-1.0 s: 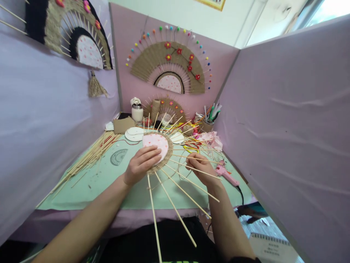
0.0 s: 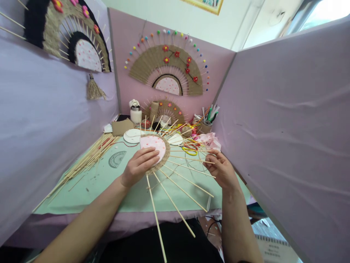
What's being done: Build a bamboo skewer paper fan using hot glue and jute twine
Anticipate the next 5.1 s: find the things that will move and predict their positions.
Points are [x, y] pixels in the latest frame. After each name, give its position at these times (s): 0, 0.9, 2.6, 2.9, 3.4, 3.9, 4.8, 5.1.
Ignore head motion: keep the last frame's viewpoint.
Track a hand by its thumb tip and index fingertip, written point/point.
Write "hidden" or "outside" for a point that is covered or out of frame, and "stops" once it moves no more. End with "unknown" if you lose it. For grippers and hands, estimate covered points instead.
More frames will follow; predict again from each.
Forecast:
pink hot glue gun: hidden hidden hidden [241, 160] [206, 165] [204, 164] stops
length of jute twine: [192, 164] [196, 164] [190, 174] stops

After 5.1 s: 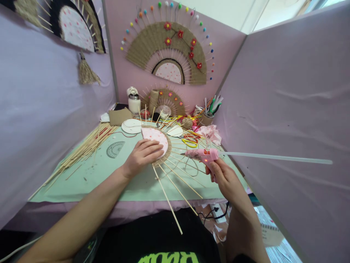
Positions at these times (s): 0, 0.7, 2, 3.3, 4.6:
pink hot glue gun: [204, 156] [204, 157] [236, 151] [222, 164] [222, 164]
length of jute twine: [190, 167] [190, 167] [190, 167] [184, 161] [181, 162]
right hand: [210, 162]/[208, 172] [210, 162]/[209, 172] [236, 156]/[230, 157] [184, 151]/[184, 152] [183, 153]/[181, 155]

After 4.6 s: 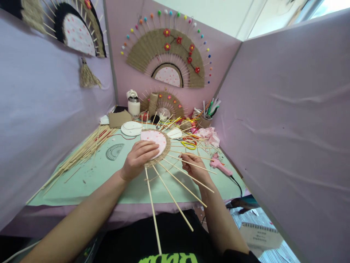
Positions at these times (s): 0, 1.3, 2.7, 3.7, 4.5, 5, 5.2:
length of jute twine: [180, 164] [184, 152] [187, 159] [179, 160] stops
left hand: [153, 158]/[160, 152] [149, 153]/[154, 146] [151, 157]/[156, 150] [153, 158]/[160, 152] stops
right hand: [182, 155]/[180, 157] [189, 156]/[187, 157] [189, 155]/[190, 152] [181, 155]/[182, 154] [181, 155]/[182, 153] [182, 157]/[182, 156] [182, 156]/[183, 154]

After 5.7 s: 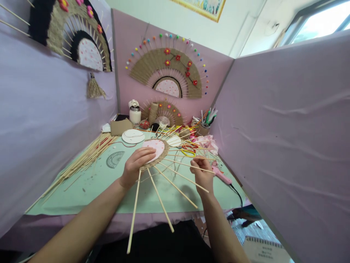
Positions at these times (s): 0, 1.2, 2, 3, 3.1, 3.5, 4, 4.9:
bamboo skewer fan with pink paper center: [157, 151] [153, 147] [132, 138] [137, 145] [138, 145] stops
length of jute twine: [178, 162] [171, 165] [172, 159] [182, 183] stops
left hand: [152, 163]/[157, 156] [148, 160]/[151, 152] [133, 144]/[129, 139] [139, 147]/[138, 141] stops
right hand: [191, 161]/[193, 159] [169, 184]/[163, 178] [195, 171]/[189, 173] [208, 187]/[207, 181] [207, 191]/[209, 185] [210, 183]/[206, 182] [219, 176]/[212, 174] [212, 197]/[207, 183]

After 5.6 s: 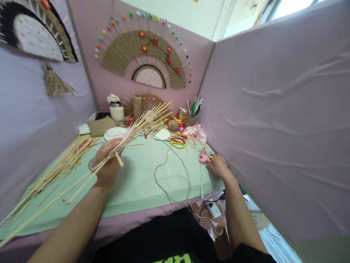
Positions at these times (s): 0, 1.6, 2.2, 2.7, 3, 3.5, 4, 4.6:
bamboo skewer fan with pink paper center: [124, 140] [138, 144] stops
pink hot glue gun: [205, 157] [178, 144] [175, 143] stops
left hand: [125, 148]/[121, 144] [138, 147]/[134, 141] stops
right hand: [208, 163]/[209, 155] [180, 154]/[170, 151] [176, 153]/[169, 152] [176, 153]/[169, 152] stops

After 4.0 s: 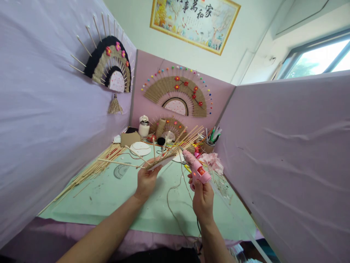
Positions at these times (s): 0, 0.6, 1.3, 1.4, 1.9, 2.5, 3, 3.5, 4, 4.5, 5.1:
bamboo skewer fan with pink paper center: [162, 160] [163, 160] [161, 159] [159, 159] [154, 158] [161, 166] [162, 167] [161, 166] [157, 162] [158, 163] [160, 166]
pink hot glue gun: [197, 167] [197, 168] [208, 168] [218, 169] [218, 189] [222, 191] stops
length of jute twine: [175, 191] [175, 191] [175, 191] [175, 191] [175, 191] [177, 195] [179, 196] [179, 195] [186, 197] [188, 195] [178, 192]
left hand: [162, 165]/[159, 158] [162, 165]/[160, 158] [161, 164]/[159, 158] [159, 163]/[158, 157] [149, 168]/[153, 164] [151, 177]/[156, 171] [152, 179]/[157, 172] [151, 178]/[156, 172] [147, 173]/[152, 167] [148, 175]/[153, 169] [150, 178]/[155, 172]
right hand: [196, 178]/[189, 176] [196, 178]/[189, 177] [207, 179]/[201, 178] [217, 177]/[213, 175] [220, 189]/[221, 184] [175, 179]/[174, 185] [186, 175]/[187, 178] [188, 174]/[187, 174] [209, 179]/[210, 179] [210, 172]/[211, 172] [187, 167]/[186, 168]

